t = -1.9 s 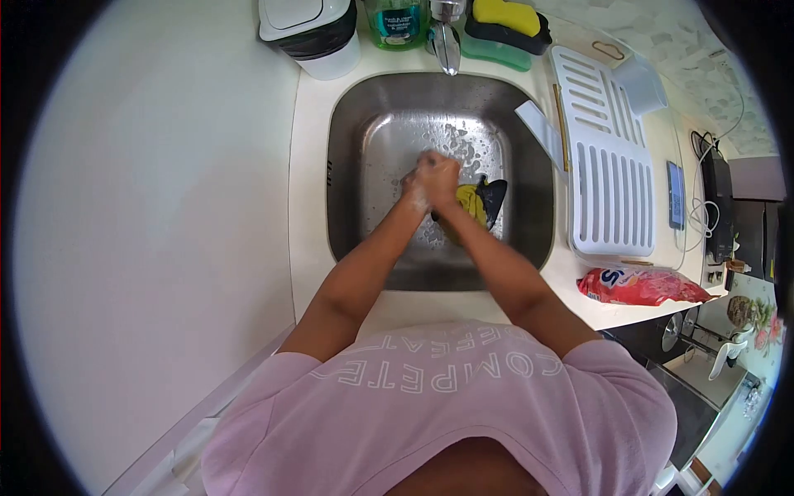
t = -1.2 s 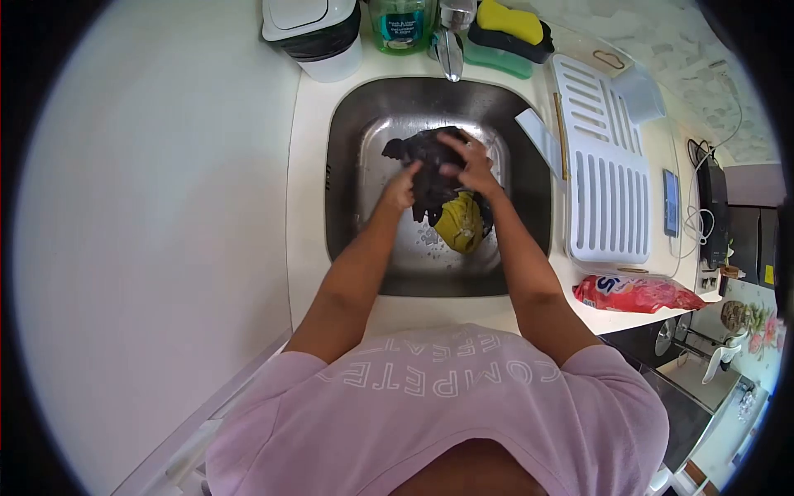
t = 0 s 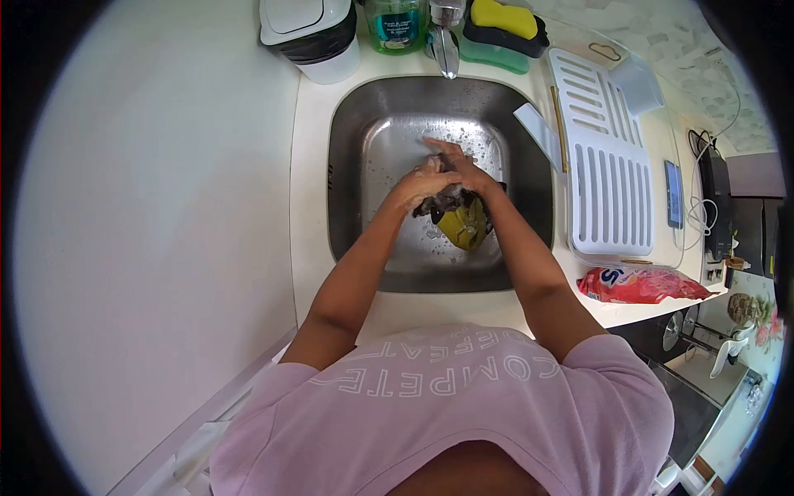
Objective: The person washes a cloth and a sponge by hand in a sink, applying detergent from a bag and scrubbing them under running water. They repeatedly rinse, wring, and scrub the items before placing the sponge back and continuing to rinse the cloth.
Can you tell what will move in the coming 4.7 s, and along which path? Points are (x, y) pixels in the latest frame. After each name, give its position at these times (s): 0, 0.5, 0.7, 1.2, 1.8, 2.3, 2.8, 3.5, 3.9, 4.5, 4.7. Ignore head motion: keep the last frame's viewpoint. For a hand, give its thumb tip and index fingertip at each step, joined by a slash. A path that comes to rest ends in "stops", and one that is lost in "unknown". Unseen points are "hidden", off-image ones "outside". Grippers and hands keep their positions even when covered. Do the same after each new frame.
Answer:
dark brown cloth: (439, 190) (442, 164) (438, 184) (444, 177) (430, 169) (430, 158) (435, 189) (428, 185) (433, 195) (430, 204) (423, 200)
left hand: (452, 170)/(446, 172) (404, 156)/(419, 155) (430, 162)/(437, 165) (431, 155)/(442, 157) (401, 148)/(421, 153) (421, 157)/(430, 161) (420, 164)/(429, 164) (440, 172)/(437, 166) (411, 166)/(420, 170) (426, 161)/(434, 162) (411, 153)/(419, 156)
right hand: (435, 174)/(429, 143) (395, 158)/(410, 175) (438, 142)/(441, 161) (413, 149)/(420, 162) (442, 134)/(440, 133) (412, 156)/(414, 162) (433, 153)/(435, 164) (443, 159)/(434, 144) (429, 140)/(429, 160) (428, 145)/(426, 167) (437, 145)/(432, 169)

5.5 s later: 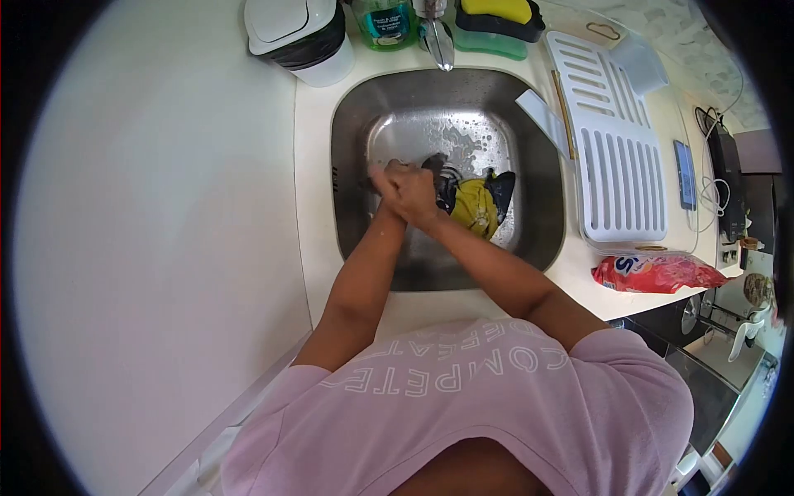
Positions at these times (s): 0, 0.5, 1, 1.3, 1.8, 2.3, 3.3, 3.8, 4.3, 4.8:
dark brown cloth: (433, 169) (440, 181) (429, 171) (435, 183) (414, 175) (409, 219) stops
yellow and black cloth: (480, 202) (480, 202) (480, 202) (480, 202) (480, 202) (472, 205) (429, 166) (443, 180) (438, 154) (431, 169)
left hand: (401, 153)/(408, 149) (441, 145)/(455, 154) (406, 157)/(426, 158) (413, 157)/(425, 158) (414, 161)/(421, 165) (443, 186)/(442, 162) (409, 148)/(419, 149) (419, 144)/(441, 141) (427, 153)/(427, 143) (396, 155)/(399, 148)
right hand: (397, 161)/(399, 170) (441, 121)/(440, 140) (420, 136)/(423, 128) (428, 142)/(434, 146) (412, 152)/(415, 158) (483, 195)/(499, 173) (412, 154)/(412, 153) (431, 139)/(439, 151) (457, 136)/(459, 139) (481, 164)/(477, 156)

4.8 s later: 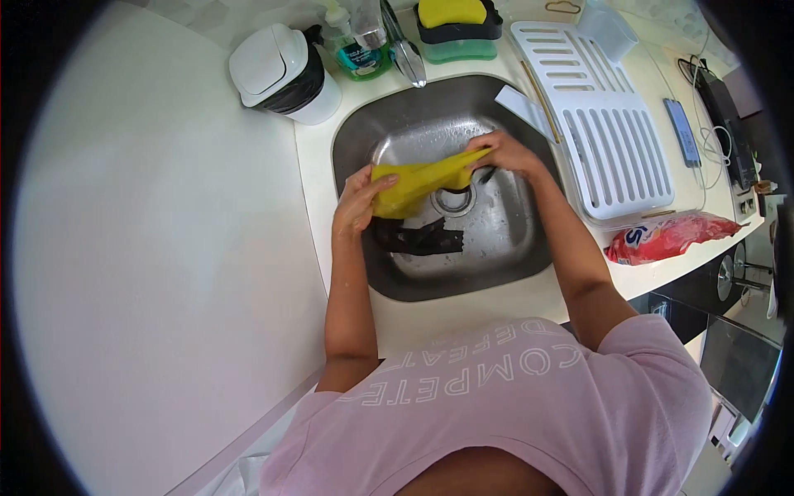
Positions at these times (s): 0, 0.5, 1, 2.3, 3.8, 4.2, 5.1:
yellow and black cloth: (424, 181) (448, 189) (429, 185) (433, 176) (434, 174) (435, 171) (446, 156)
left hand: (390, 175)/(393, 168) (434, 169)/(441, 167) (403, 156)/(409, 155) (400, 166)/(406, 153) (433, 189)/(426, 189) (424, 153)/(428, 149) (417, 127)/(431, 124)
right hand: (473, 168)/(468, 160) (431, 161)/(436, 163) (438, 174)/(442, 168) (464, 164)/(446, 145) (398, 175)/(408, 171) (440, 140)/(445, 151) (401, 62)/(409, 85)

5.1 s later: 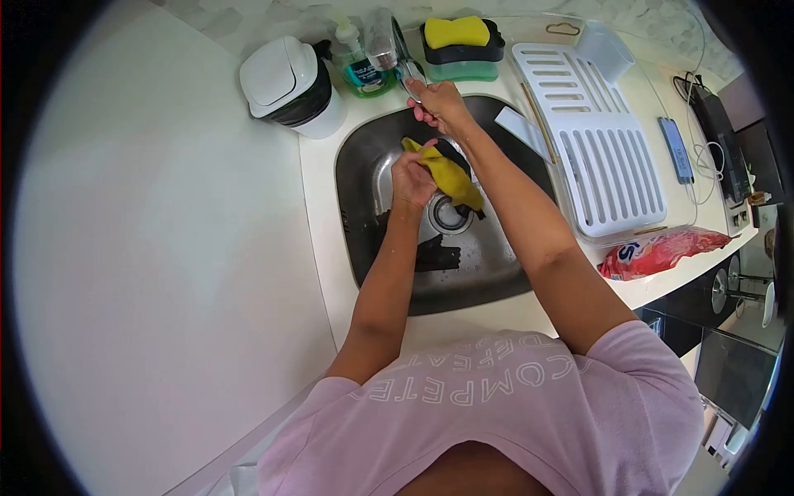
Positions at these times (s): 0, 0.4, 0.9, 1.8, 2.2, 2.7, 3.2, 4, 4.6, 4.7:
yellow and black cloth: (447, 175) (449, 175) (447, 176) (449, 210) (416, 199) (438, 202) (438, 186) (435, 196) (438, 202) (428, 193)
left hand: (420, 146)/(433, 143) (442, 143)/(444, 142) (432, 129)/(430, 129) (427, 178)/(437, 185) (389, 171)/(399, 172) (413, 185)/(423, 187) (417, 184)/(418, 183) (428, 186)/(433, 186) (437, 179)/(438, 181) (409, 171)/(421, 174)
right hand: (407, 81)/(413, 105) (408, 81)/(412, 104) (408, 92)/(406, 110) (415, 177)/(420, 183) (436, 198)/(432, 193) (418, 179)/(423, 176) (458, 157)/(467, 154) (417, 181)/(422, 182) (450, 192)/(435, 178) (454, 167)/(440, 153)

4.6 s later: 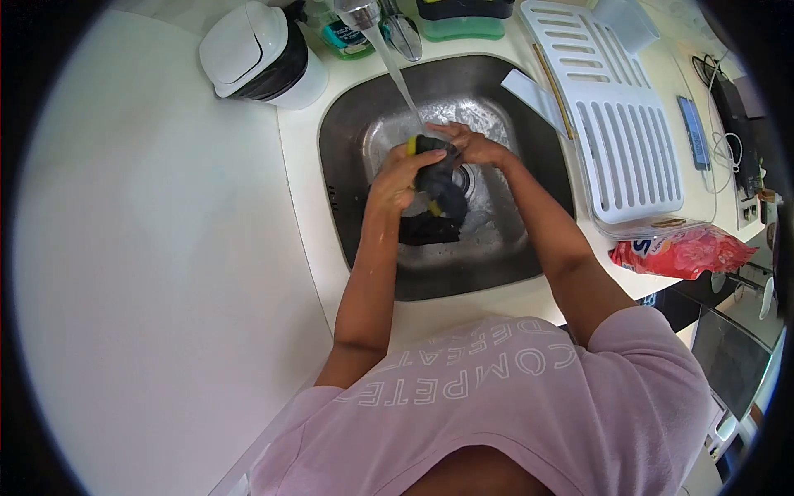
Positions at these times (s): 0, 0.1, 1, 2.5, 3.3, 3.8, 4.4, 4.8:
yellow and black cloth: (437, 175) (425, 167) (436, 160) (433, 160) (451, 158) (435, 168) (430, 155) (428, 156)
left hand: (434, 152)/(436, 153) (402, 144)/(416, 146) (401, 144)/(419, 145) (401, 136)/(418, 143) (423, 145)/(432, 149) (431, 143)/(435, 145) (388, 154)/(403, 144) (413, 135)/(422, 137)
right hand: (450, 162)/(432, 146) (454, 136)/(438, 120) (448, 126)/(457, 115) (447, 126)/(455, 130) (397, 157)/(404, 154) (442, 154)/(430, 137) (391, 162)/(395, 155) (428, 129)/(430, 130)

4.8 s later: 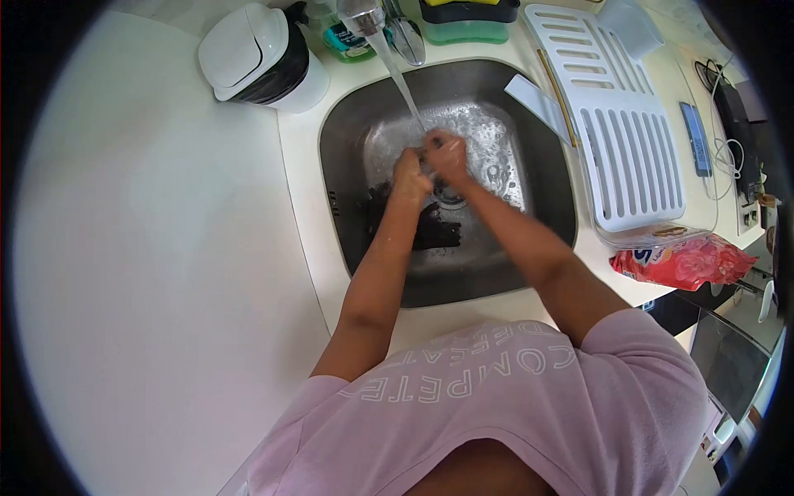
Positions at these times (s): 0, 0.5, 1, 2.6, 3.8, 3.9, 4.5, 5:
yellow and black cloth: (429, 161) (430, 163) (435, 173) (442, 175) (430, 165) (436, 178) (432, 161) (428, 173)
left hand: (414, 139)/(424, 141) (409, 145)/(416, 144) (420, 149)/(426, 152) (430, 148)/(438, 151) (429, 156)/(435, 155) (427, 148)/(436, 149) (428, 159)/(429, 154) (415, 149)/(422, 149)
right hand: (430, 134)/(432, 135) (454, 172)/(442, 149) (409, 140)/(420, 140) (425, 139)/(439, 151) (413, 150)/(422, 152) (419, 143)/(427, 148) (442, 173)/(440, 140) (384, 192)/(394, 181)

